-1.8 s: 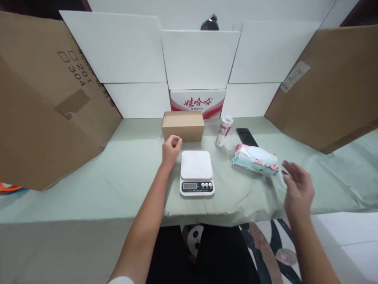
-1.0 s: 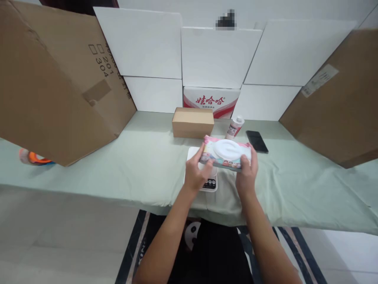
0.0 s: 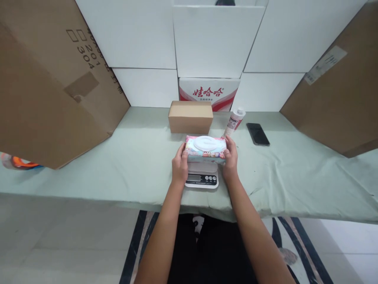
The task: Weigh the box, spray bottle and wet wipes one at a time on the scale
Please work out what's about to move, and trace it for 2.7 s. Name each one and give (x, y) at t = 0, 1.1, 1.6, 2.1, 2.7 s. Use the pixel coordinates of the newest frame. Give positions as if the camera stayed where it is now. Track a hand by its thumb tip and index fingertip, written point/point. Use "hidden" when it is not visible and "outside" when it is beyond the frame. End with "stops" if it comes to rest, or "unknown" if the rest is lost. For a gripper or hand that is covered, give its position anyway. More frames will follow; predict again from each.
pack of wet wipes: (206, 148) (247, 160) (268, 157) (261, 157) (261, 157)
white and red spray bottle: (234, 123) (234, 123) (234, 123) (233, 123) (216, 147)
left hand: (185, 150)/(186, 142) (230, 158)/(225, 143) (272, 166)/(263, 150) unknown
right hand: (225, 149)/(225, 136) (267, 162)/(262, 151) (281, 152)/(285, 146) (224, 131)/(232, 126) (212, 154)/(221, 141)

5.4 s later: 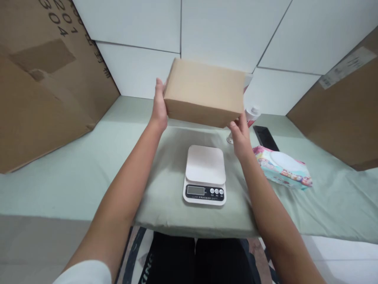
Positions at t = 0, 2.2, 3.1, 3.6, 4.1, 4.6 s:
white and red spray bottle: (247, 122) (247, 122) (233, 135) (225, 143) (217, 147) (217, 146)
small brown cardboard box: (204, 93) (193, 114) (195, 108) stops
left hand: (157, 78)/(177, 83) (172, 117)/(167, 110) (189, 128)/(193, 133) (189, 128)/(192, 137) (189, 127)/(191, 138) (189, 127)/(190, 141)
right hand: (229, 124)/(233, 105) (219, 120)/(221, 111) unknown

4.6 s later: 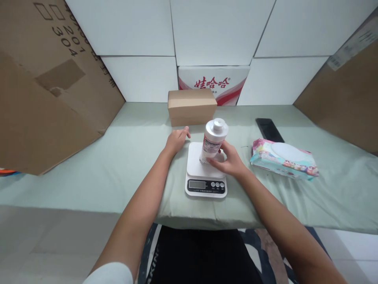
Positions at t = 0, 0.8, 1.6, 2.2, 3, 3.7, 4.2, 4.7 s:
white and red spray bottle: (213, 141) (246, 121) (252, 117) stops
small brown cardboard box: (192, 107) (192, 107) (192, 107) (203, 115) (213, 142) (213, 142) (212, 137) (197, 115)
left hand: (188, 126)/(190, 140) (188, 126)/(190, 140) (161, 116)/(164, 113) (158, 127)/(170, 122) (159, 170)/(171, 156) (157, 170)/(170, 157) (155, 163)/(168, 149) (167, 119)/(174, 124)
right hand: (207, 158)/(209, 147) (236, 133)/(249, 122) (222, 121)/(228, 109) (228, 141)/(240, 118) (237, 173)/(255, 153) (240, 172)/(258, 152) (244, 166)/(257, 142) (221, 123)/(223, 113)

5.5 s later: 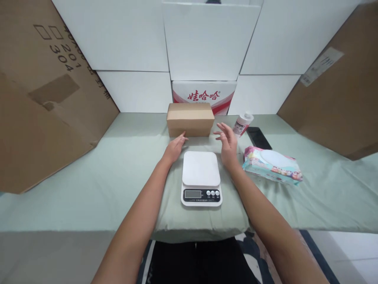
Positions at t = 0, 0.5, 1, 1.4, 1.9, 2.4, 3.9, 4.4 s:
white and red spray bottle: (240, 128) (240, 128) (233, 128) (232, 125) (207, 150) (206, 149) (233, 129) (233, 129)
left hand: (184, 137)/(190, 141) (184, 137)/(190, 142) (184, 136)/(190, 142) (183, 136)/(189, 141) (182, 136)/(189, 141) (182, 136)/(189, 141) (273, 164)/(261, 149) (265, 167)/(251, 148)
right hand: (221, 133)/(221, 123) (231, 135)/(243, 128) (224, 138)/(231, 132) (218, 137)/(226, 130) (202, 168)/(202, 159) (203, 165)/(203, 154) (301, 171)/(303, 162) (290, 165)/(291, 152)

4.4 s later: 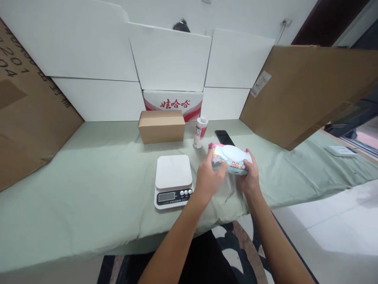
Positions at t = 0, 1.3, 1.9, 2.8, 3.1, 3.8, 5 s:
pack of wet wipes: (231, 159) (171, 161) (172, 161) (172, 162) (178, 161) (231, 155) (230, 155)
white and red spray bottle: (200, 133) (200, 133) (200, 133) (200, 133) (200, 133) (200, 133) (179, 151)
left hand: (223, 161)/(214, 147) (156, 171)/(152, 159) (148, 172)/(145, 162) (156, 173)/(153, 161) (161, 175)/(157, 159) (227, 161)/(217, 151) (211, 267)/(212, 250)
right hand: (242, 157)/(245, 148) (188, 159)/(186, 145) (197, 157)/(193, 146) (179, 167)/(186, 148) (189, 168)/(194, 151) (239, 153)/(243, 142) (175, 168)/(179, 163)

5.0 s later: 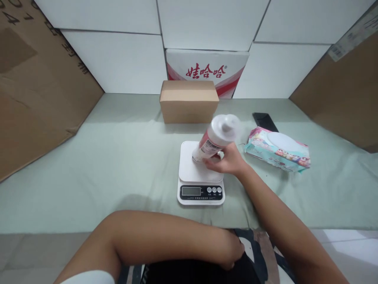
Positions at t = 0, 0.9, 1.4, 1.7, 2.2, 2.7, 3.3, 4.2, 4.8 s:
white and red spray bottle: (214, 140) (242, 107) (241, 112) (249, 110) stops
small brown cardboard box: (189, 102) (189, 102) (189, 102) (189, 102) (187, 101) (204, 131) (207, 143) (193, 122) (186, 105)
left hand: (233, 270)/(233, 249) (231, 269)/(232, 251) (232, 269)/(232, 250) outside (154, 94)/(162, 99) unknown
right hand: (204, 160)/(209, 155) (225, 127)/(230, 118) (231, 123)/(239, 115) (234, 123)/(254, 108) (210, 103)/(215, 93) (238, 161)/(257, 131) (241, 165)/(254, 140) (242, 157)/(251, 126) unknown

